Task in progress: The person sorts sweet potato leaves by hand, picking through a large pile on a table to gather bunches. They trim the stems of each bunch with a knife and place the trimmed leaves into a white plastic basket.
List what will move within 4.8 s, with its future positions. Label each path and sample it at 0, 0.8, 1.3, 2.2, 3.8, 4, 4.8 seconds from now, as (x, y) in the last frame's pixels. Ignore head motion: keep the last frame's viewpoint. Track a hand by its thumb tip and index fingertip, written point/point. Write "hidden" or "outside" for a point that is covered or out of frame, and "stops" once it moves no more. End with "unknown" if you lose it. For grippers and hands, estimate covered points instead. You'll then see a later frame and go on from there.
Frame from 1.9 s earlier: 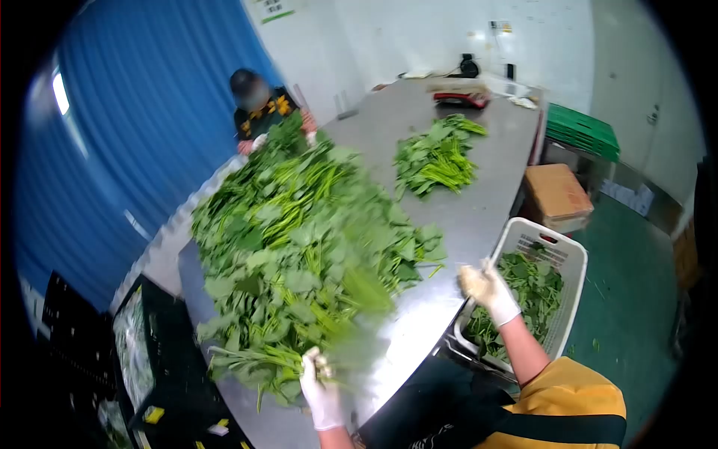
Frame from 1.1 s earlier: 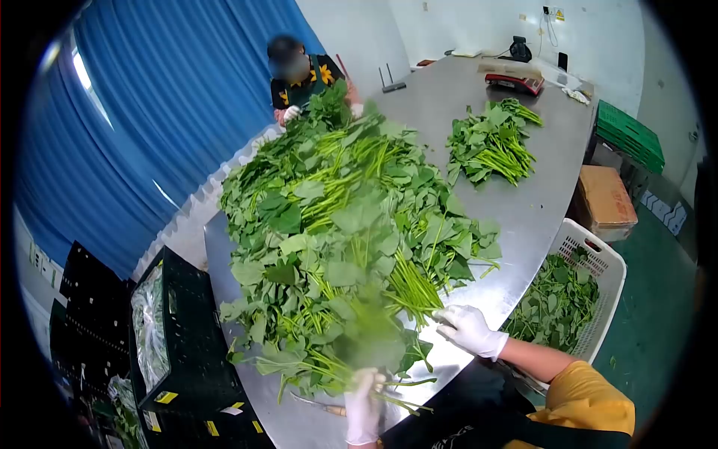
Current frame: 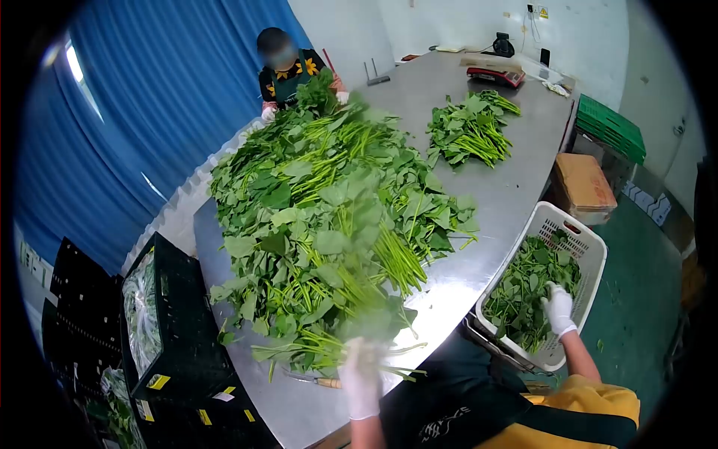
bunch of sweet potato leaves: (320, 354) (320, 366) (324, 367) (335, 351) (358, 299) (355, 306) (312, 339)
left hand: (357, 344)/(360, 340) (358, 360)/(362, 357) (360, 356)/(365, 352) (386, 350)/(386, 346) (415, 310)/(406, 304) (419, 313)/(410, 308) (347, 334)/(345, 328)
right hand: (545, 297)/(548, 286) (513, 289)/(505, 284) (486, 215)/(479, 206) (530, 281)/(533, 261) (495, 287)/(488, 284) (493, 276)/(479, 278) (398, 297)/(389, 291)

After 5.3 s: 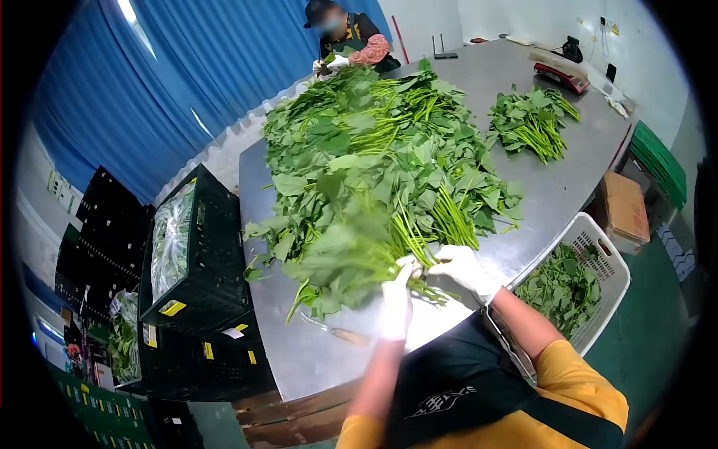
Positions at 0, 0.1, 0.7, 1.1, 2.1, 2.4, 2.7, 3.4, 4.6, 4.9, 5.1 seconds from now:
bunch of sweet potato leaves: (359, 264) (364, 235) (409, 246) (379, 257) (319, 283) (312, 292) (331, 292) (324, 283) (397, 215) (409, 220) (409, 231)
left hand: (411, 264)/(410, 257) (404, 248)/(402, 243) (458, 276)/(449, 266) (424, 272)/(421, 264) (377, 300)/(375, 294) (364, 296)/(357, 288) (365, 287)/(366, 278) (383, 284)/(375, 279) (449, 251)/(447, 242) (456, 260)/(454, 253) (458, 278)/(453, 266)
right hand: (432, 270)/(437, 265) (445, 277)/(452, 272) (465, 299)/(466, 290) (531, 257)/(513, 257) (408, 269)/(418, 256) (417, 255)/(424, 240) (441, 241)/(444, 231) (433, 250)/(427, 247) (482, 248)/(471, 235) (466, 281)/(458, 280) (466, 292)/(460, 293)

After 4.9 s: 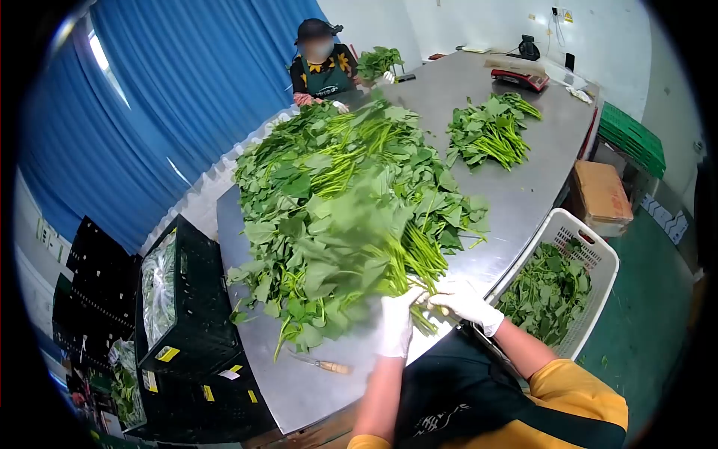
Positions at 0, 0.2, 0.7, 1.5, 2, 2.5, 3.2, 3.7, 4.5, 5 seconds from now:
bunch of sweet potato leaves: (368, 253) (371, 262) (379, 268) (348, 298) (335, 307) (312, 319) (360, 272) (290, 311) (298, 325) (291, 327)
left hand: (418, 284)/(416, 278) (424, 301)/(418, 290) (418, 299)/(423, 291) (407, 311)/(395, 307) (397, 314)/(389, 312) (359, 318)/(357, 314) (409, 291)/(397, 281) (340, 301)/(331, 293) (325, 319)/(327, 316) (348, 319)/(343, 312)
right hand: (432, 302)/(424, 302) (435, 312)/(430, 314) (437, 316)/(435, 314) (416, 315)/(412, 309) (418, 303)/(416, 311) (433, 272)/(437, 268) (424, 309)/(418, 307) (492, 248)/(462, 240) (386, 282)/(398, 274) (390, 296)/(384, 292)

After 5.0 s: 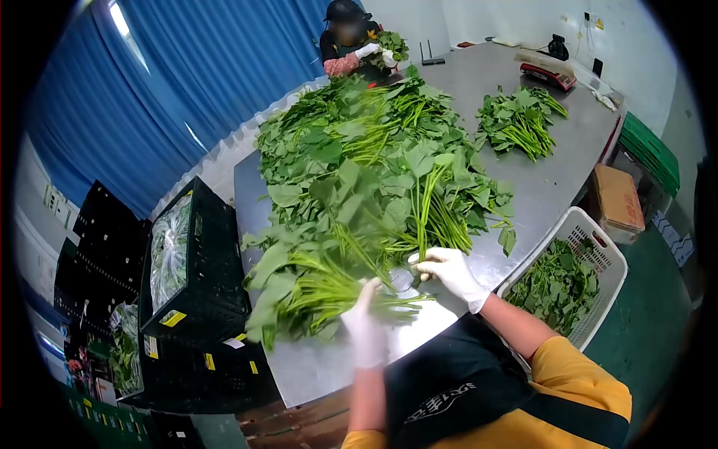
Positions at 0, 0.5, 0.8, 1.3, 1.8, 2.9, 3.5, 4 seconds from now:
bunch of sweet potato leaves: (316, 292) (353, 280) (341, 282) (295, 302) (307, 299) (375, 254) (311, 298) (313, 289)
left hand: (377, 287)/(372, 280) (407, 282)/(391, 270) (397, 290)/(377, 273) (339, 295)/(333, 286) (356, 295)/(352, 292) (433, 281)/(417, 265) (346, 295)/(347, 289) (363, 287)/(354, 280)
right hand: (420, 267)/(413, 263) (455, 285)/(451, 284) (443, 273)/(434, 266) (471, 231)/(468, 214) (426, 242)/(427, 240) (435, 291)/(432, 292) (413, 265)/(409, 266) (393, 280)/(396, 282)

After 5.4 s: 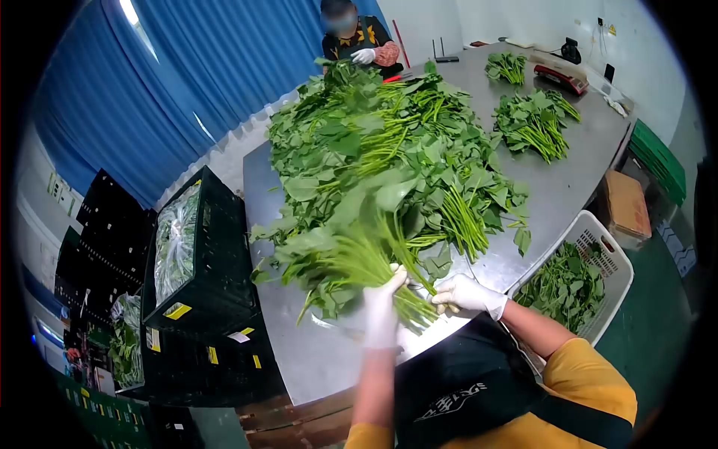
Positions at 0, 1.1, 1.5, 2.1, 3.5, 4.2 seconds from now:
bunch of sweet potato leaves: (353, 260) (380, 266) (404, 261) (397, 256) (381, 270) (402, 257)
left hand: (405, 276)/(396, 269) (431, 281)/(420, 267) (448, 277)/(437, 262) (438, 270)/(425, 254) (425, 279)/(419, 268) (445, 276)/(435, 264)
right hand: (432, 300)/(426, 302) (447, 286)/(446, 284) (454, 290)/(455, 286) (510, 253)/(501, 247) (503, 226)/(496, 227) (457, 292)/(455, 283)

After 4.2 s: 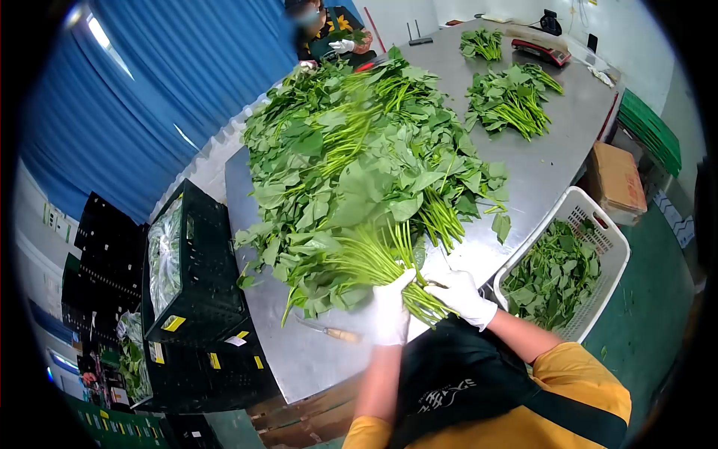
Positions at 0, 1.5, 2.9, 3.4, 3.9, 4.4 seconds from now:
bunch of sweet potato leaves: (368, 256) (319, 290) (327, 272) (329, 267) (327, 274) (342, 266)
leafy sweet potato stems: hidden hidden hidden (427, 204) (419, 191) (385, 216)
left hand: (413, 272)/(403, 261) (354, 278)/(356, 274) (380, 278)/(373, 265) (376, 279)/(373, 269) (368, 272)/(366, 264) (395, 269)/(384, 261)
right hand: (427, 288)/(425, 278) (453, 240)/(447, 236) (501, 237)/(490, 231) (435, 246)/(444, 237) (449, 236)/(444, 237) (425, 276)/(426, 271)

